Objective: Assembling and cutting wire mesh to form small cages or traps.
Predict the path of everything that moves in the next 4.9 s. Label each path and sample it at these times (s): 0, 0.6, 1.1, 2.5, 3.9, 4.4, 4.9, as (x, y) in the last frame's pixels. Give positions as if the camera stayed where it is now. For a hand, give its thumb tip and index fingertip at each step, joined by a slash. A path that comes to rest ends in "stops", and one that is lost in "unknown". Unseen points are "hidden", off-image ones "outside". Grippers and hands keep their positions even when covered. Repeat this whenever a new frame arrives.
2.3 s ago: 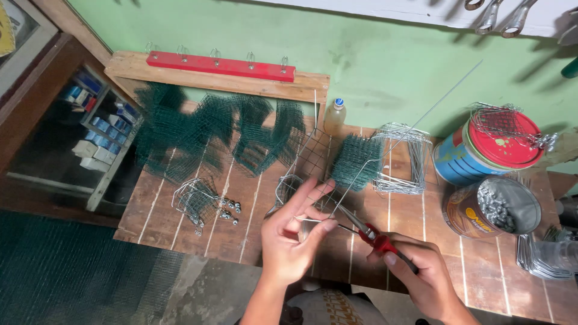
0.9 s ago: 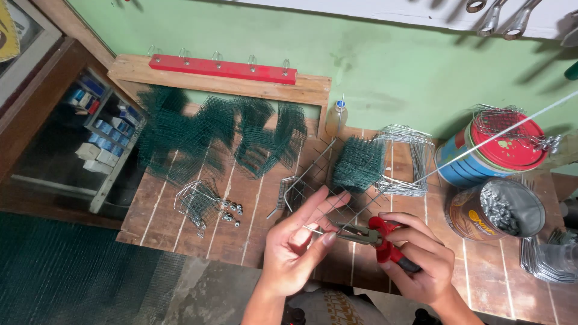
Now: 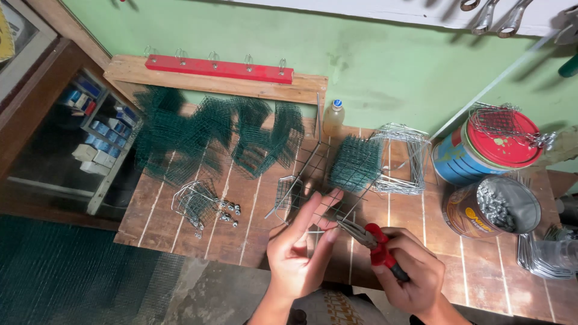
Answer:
red-handled needle-nose pliers: (375, 244) (381, 245) (379, 246) (388, 254) (399, 175) (401, 172) (415, 176)
bent wire frame with mesh panel and long handle: (329, 188) (361, 203) (344, 192) (371, 230) (351, 190) (351, 184) (360, 172)
left hand: (335, 231)/(319, 190) (332, 250)/(344, 197) (334, 238)/(326, 188) (333, 266)/(361, 220) (338, 237)/(352, 202) (346, 213)/(339, 171) (364, 207)/(354, 164)
right hand: (373, 259)/(385, 257) (381, 247)/(394, 246) (377, 255)/(387, 257) (415, 249)/(415, 250) (393, 199)/(389, 196) (385, 204)/(387, 199) (385, 211)/(398, 213)

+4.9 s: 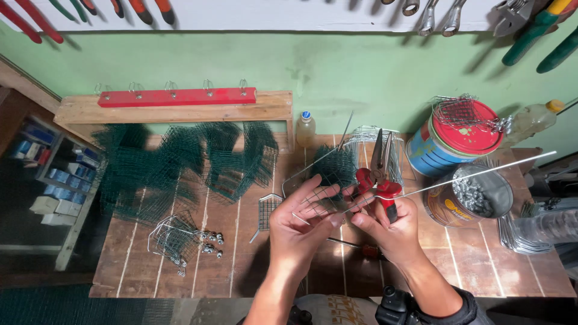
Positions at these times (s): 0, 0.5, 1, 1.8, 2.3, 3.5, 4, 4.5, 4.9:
red-handled needle-nose pliers: (378, 180) (377, 181) (385, 176) (363, 217) (361, 216) (355, 218) (356, 227) (375, 229) (380, 242)
bent wire frame with mesh panel and long handle: (327, 183) (333, 184) (336, 183) (294, 174) (292, 175) (289, 175) (299, 190) (324, 204) (340, 234)
left hand: (335, 218)/(319, 176) (342, 210)/(325, 171) (352, 208)/(333, 176) (316, 193)/(281, 162) (313, 195)/(278, 166) (308, 198)/(271, 166) (308, 204)/(294, 192) (325, 243)/(303, 185) (331, 272)/(333, 205)
right hand: (356, 218)/(369, 218) (349, 217)/(379, 225) (359, 208)/(379, 218) (368, 235)/(365, 243) (364, 236)/(368, 237) (360, 233)/(359, 239) (364, 240)/(360, 248) (367, 227)/(378, 224) (375, 235)/(392, 228)

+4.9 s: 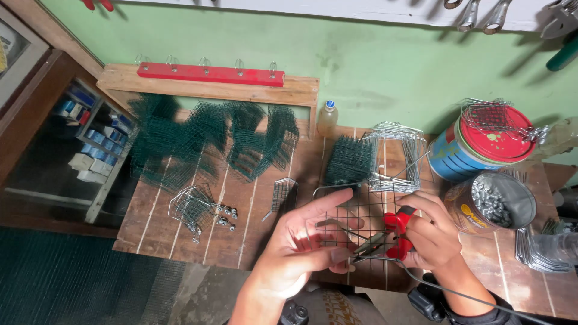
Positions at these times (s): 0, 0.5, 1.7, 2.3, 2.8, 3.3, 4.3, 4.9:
red-handled needle-nose pliers: (391, 238) (386, 239) (381, 240) (371, 242) (369, 241) (392, 234) (401, 249) (403, 246)
bent wire frame with mesh panel and long handle: (352, 224) (345, 205) (325, 205) (318, 213) (321, 207) (339, 208) (359, 228) (364, 221)
left hand: (339, 257)/(349, 195) (346, 241)/(329, 185) (335, 226)/(302, 195) (332, 219)/(310, 216) (330, 217)/(317, 215) (334, 231)/(326, 180) (342, 251)/(355, 203) (353, 246)/(360, 195)
right hand: (387, 231)/(405, 226) (376, 240)/(388, 230) (366, 260)/(381, 246) (375, 258)/(369, 251) (376, 258)/(370, 256) (385, 243)/(398, 236) (403, 262)/(423, 244) (407, 251)/(410, 223)

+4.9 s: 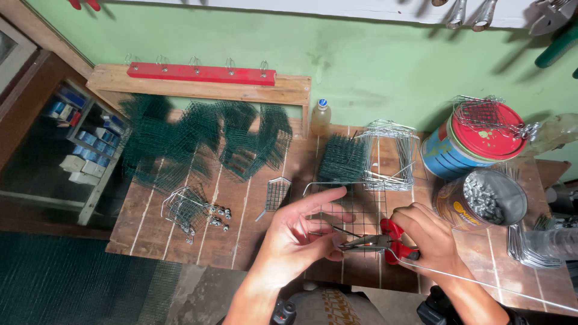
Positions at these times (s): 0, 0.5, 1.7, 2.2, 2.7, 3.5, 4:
red-handled needle-nose pliers: (388, 241) (412, 244) (413, 166) (411, 180) (448, 180) (461, 169) (446, 187)
bent wire frame with mesh panel and long handle: (348, 217) (381, 226) (328, 143) (343, 162) (378, 172) (384, 163) (374, 164)
left hand: (334, 242)/(342, 190) (372, 247)/(379, 201) (325, 181)/(315, 139) (344, 205)/(328, 156) (384, 213)/(373, 164) (394, 198)/(376, 152) (387, 189)/(371, 154)
right hand: (392, 246)/(395, 218) (410, 242)/(418, 219) (382, 198)/(389, 177) (359, 204)/(375, 184) (398, 205)/(413, 181) (410, 191)/(430, 175) (399, 195)/(406, 185)

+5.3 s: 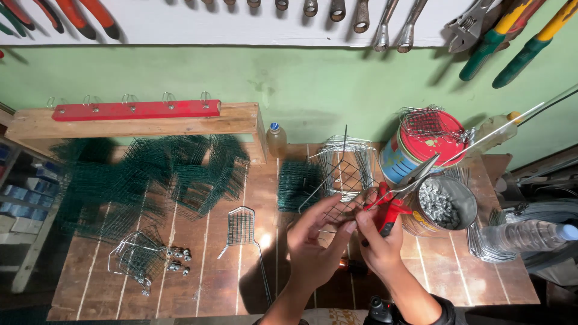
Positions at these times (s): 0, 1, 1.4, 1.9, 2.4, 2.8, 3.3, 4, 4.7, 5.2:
red-handled needle-nose pliers: (396, 197) (410, 195) (412, 193) (410, 184) (413, 181) (418, 184) (414, 180) (411, 182) (406, 187) (410, 183)
bent wire frame with mesh panel and long handle: (340, 193) (330, 193) (330, 189) (336, 189) (340, 198) (330, 194) (332, 195) (330, 199) stops
left hand: (351, 226)/(339, 196) (346, 217)/(329, 190) (342, 214)/(327, 186) (350, 215)/(338, 192) (359, 216)/(352, 201) (345, 216)/(327, 187) (352, 218)/(337, 190) (347, 219)/(328, 190) (346, 218)/(330, 192) (344, 223)/(332, 198)
right hand: (362, 216)/(372, 191) (366, 214)/(382, 196) (370, 216)/(382, 195) (366, 202)/(382, 182) (368, 195)/(384, 180) (379, 197)/(388, 189) (373, 194)/(382, 180) (366, 200)/(381, 186) (358, 203)/(375, 187) (366, 194)/(377, 182)

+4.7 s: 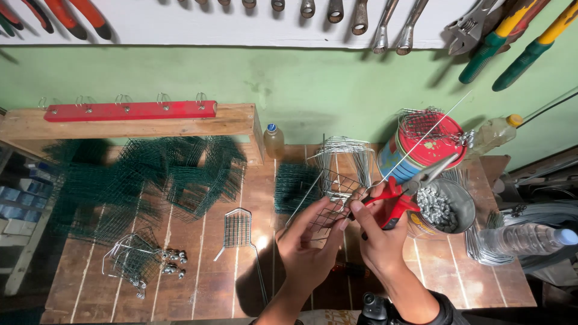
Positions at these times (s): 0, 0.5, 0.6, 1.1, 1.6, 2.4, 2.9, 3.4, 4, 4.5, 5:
red-handled needle-nose pliers: (403, 192) (406, 189) (406, 190) (403, 190) (388, 189) (389, 189) (389, 190) (384, 187) (383, 192) (380, 185) (388, 192)
bent wire frame with mesh panel and long handle: (327, 205) (326, 206) (326, 206) (322, 213) (305, 215) (317, 221) (314, 212) (309, 211) (307, 211) (303, 214) (311, 219)
left hand: (342, 223)/(326, 197) (339, 228)/(328, 203) (337, 229)/(327, 202) (284, 228)/(272, 205) (278, 232)/(276, 223) (298, 232)/(281, 226) (286, 226)/(263, 213) (284, 222)/(257, 208) (282, 222)/(255, 208) (279, 230)/(274, 221) (287, 235)/(280, 221)
right hand: (355, 208)/(372, 192) (363, 199)/(373, 187) (360, 200)/(374, 185) (355, 198)/(373, 189) (343, 198)/(360, 186) (342, 197)/(360, 186) (341, 196)/(359, 186) (337, 194)/(356, 182) (335, 198)/(355, 186) (334, 199)/(352, 184) (335, 201)/(357, 190)

